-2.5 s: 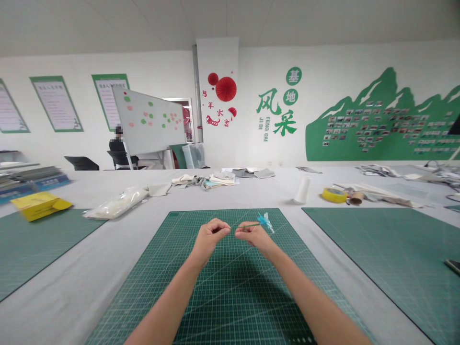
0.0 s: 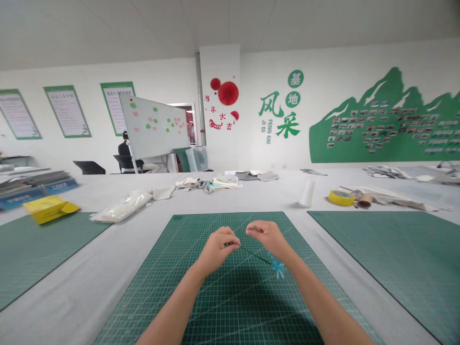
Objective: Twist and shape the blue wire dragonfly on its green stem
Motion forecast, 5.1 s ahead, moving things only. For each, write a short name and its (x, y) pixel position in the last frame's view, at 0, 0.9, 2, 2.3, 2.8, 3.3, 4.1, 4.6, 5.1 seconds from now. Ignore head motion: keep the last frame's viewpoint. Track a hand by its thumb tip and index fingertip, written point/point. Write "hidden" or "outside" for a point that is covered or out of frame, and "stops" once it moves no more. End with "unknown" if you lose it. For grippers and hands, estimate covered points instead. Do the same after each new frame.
blue wire dragonfly on green stem: (272, 264) (252, 223) (259, 230) (248, 214) (249, 213) (250, 212) (251, 213) (245, 209) (252, 214)
left hand: (239, 245)/(243, 249) (225, 230)/(227, 232) (228, 233)/(231, 235) (224, 228)/(225, 227) stops
right hand: (247, 231)/(247, 236) (234, 241)/(230, 244) (238, 239)/(233, 241) (235, 243)/(230, 245) (237, 237)/(237, 230) (244, 238)/(241, 224) (233, 238)/(229, 232) (234, 243)/(234, 245) (240, 238)/(237, 221)

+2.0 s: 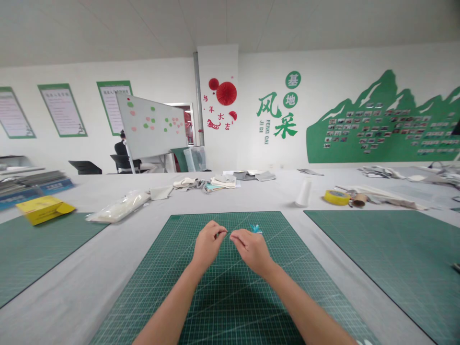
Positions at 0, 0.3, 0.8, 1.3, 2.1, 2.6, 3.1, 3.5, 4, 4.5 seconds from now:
blue wire dragonfly on green stem: (255, 229) (245, 214) (246, 213) (247, 211) (248, 213) (242, 209) (249, 214) (253, 217) (254, 219) (246, 215)
left hand: (225, 232)/(228, 235) (221, 227)/(222, 227) (222, 227)/(223, 226) (223, 228)/(224, 227) (223, 228)/(224, 227) (221, 227)/(222, 225) (224, 228)/(225, 227) (228, 231)/(228, 230) stops
right hand: (235, 238)/(230, 240) (232, 242)/(227, 244) (234, 236)/(234, 229) (241, 237)/(238, 223) (230, 237)/(226, 231) (231, 243)/(231, 244) (237, 237)/(234, 221) (232, 234)/(231, 237) stops

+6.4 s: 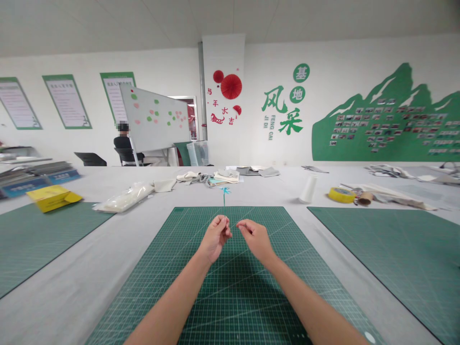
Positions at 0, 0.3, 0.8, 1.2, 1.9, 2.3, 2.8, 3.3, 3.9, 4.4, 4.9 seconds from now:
blue wire dragonfly on green stem: (224, 195) (221, 194) (224, 195) (225, 196) (221, 192) (229, 196) (235, 199) stops
right hand: (242, 226)/(236, 228) (244, 226)/(238, 227) (251, 223)/(245, 224) (257, 221)/(252, 222) (269, 220)/(266, 221) (255, 215)/(251, 210) (234, 227)/(234, 230) (240, 224)/(243, 230) (249, 220)/(252, 226) (254, 220)/(258, 226) (260, 219)/(263, 224)

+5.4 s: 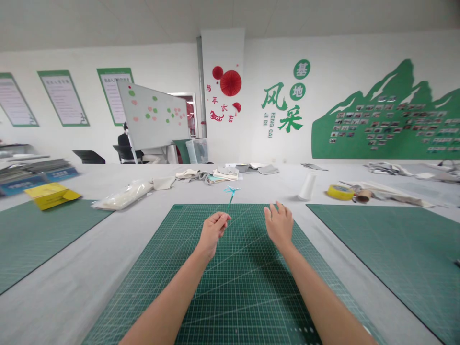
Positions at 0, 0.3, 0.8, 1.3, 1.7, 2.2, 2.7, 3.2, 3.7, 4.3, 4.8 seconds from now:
blue wire dragonfly on green stem: (232, 195) (235, 196) (239, 199) (229, 195) (223, 192) (243, 202) (247, 205) (247, 202) (247, 200) (251, 207) (248, 213)
left hand: (227, 215)/(231, 220) (229, 216)/(233, 222) (233, 220)/(234, 225) (221, 215)/(225, 219) (217, 213)/(221, 216) (229, 221)/(234, 224) (234, 223)/(235, 232) (233, 223)/(235, 227) (231, 222)/(233, 226) (227, 220)/(229, 226) (223, 219)/(225, 222)
right hand: (268, 209)/(267, 208) (254, 211)/(249, 203) (235, 222)/(231, 224) (252, 221)/(253, 224) (290, 217)/(289, 219) (228, 220)/(223, 218) (236, 218)/(238, 226) (238, 217)/(238, 221) (236, 220)/(234, 222) (236, 225)/(234, 227) (239, 223)/(237, 225)

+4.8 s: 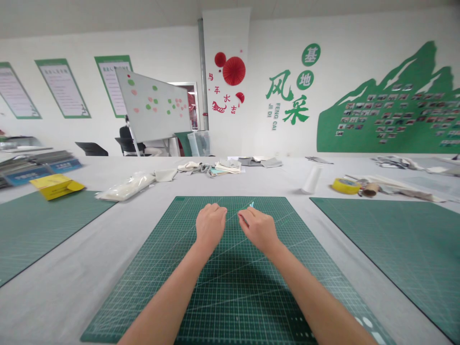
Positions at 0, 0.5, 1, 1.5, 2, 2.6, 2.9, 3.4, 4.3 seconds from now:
blue wire dragonfly on green stem: (251, 206) (252, 231) (268, 242) (257, 210) (250, 204) (253, 211) (253, 235) (273, 244) (250, 208)
left hand: (225, 212)/(228, 214) (229, 216)/(233, 219) (239, 222)/(242, 228) (229, 211)/(233, 214) (222, 208)/(226, 211) (226, 212)/(227, 215) (232, 218)/(233, 223) (240, 225)/(244, 227) (223, 209)/(226, 211)
right hand: (242, 216)/(239, 218) (250, 209)/(247, 210) (253, 210)/(252, 211) (239, 221)/(240, 223) (231, 228)/(230, 234) (239, 219)/(234, 221) (249, 211)/(245, 212) (248, 214)/(247, 216) (231, 227)/(229, 232)

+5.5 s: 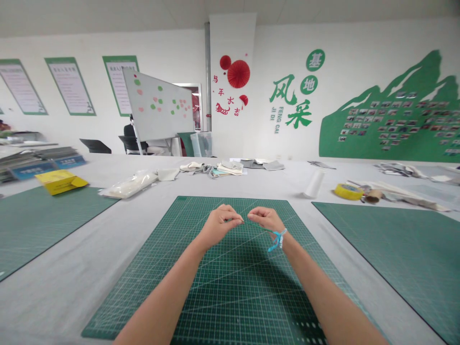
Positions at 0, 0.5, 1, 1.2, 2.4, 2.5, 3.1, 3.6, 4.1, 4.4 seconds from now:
blue wire dragonfly on green stem: (274, 239) (257, 207) (252, 209) (253, 210) (274, 247) (272, 235) (251, 197) (240, 188) (252, 198) (256, 204)
left hand: (241, 221)/(245, 224) (228, 209)/(231, 211) (226, 209)/(229, 212) (228, 210)/(230, 214) (243, 223)/(247, 226) (240, 219)/(244, 221) (225, 205)/(229, 202) (219, 201)/(221, 198) (227, 208)/(231, 205) (231, 212)/(235, 210)
right hand: (248, 216)/(249, 219) (237, 224)/(238, 228) (236, 226)/(232, 231) (240, 223)/(235, 226) (253, 214)/(252, 216) (251, 215)/(251, 217) (239, 223)/(236, 227) (271, 219)/(266, 213) (242, 220)/(240, 206) (238, 217)/(234, 218)

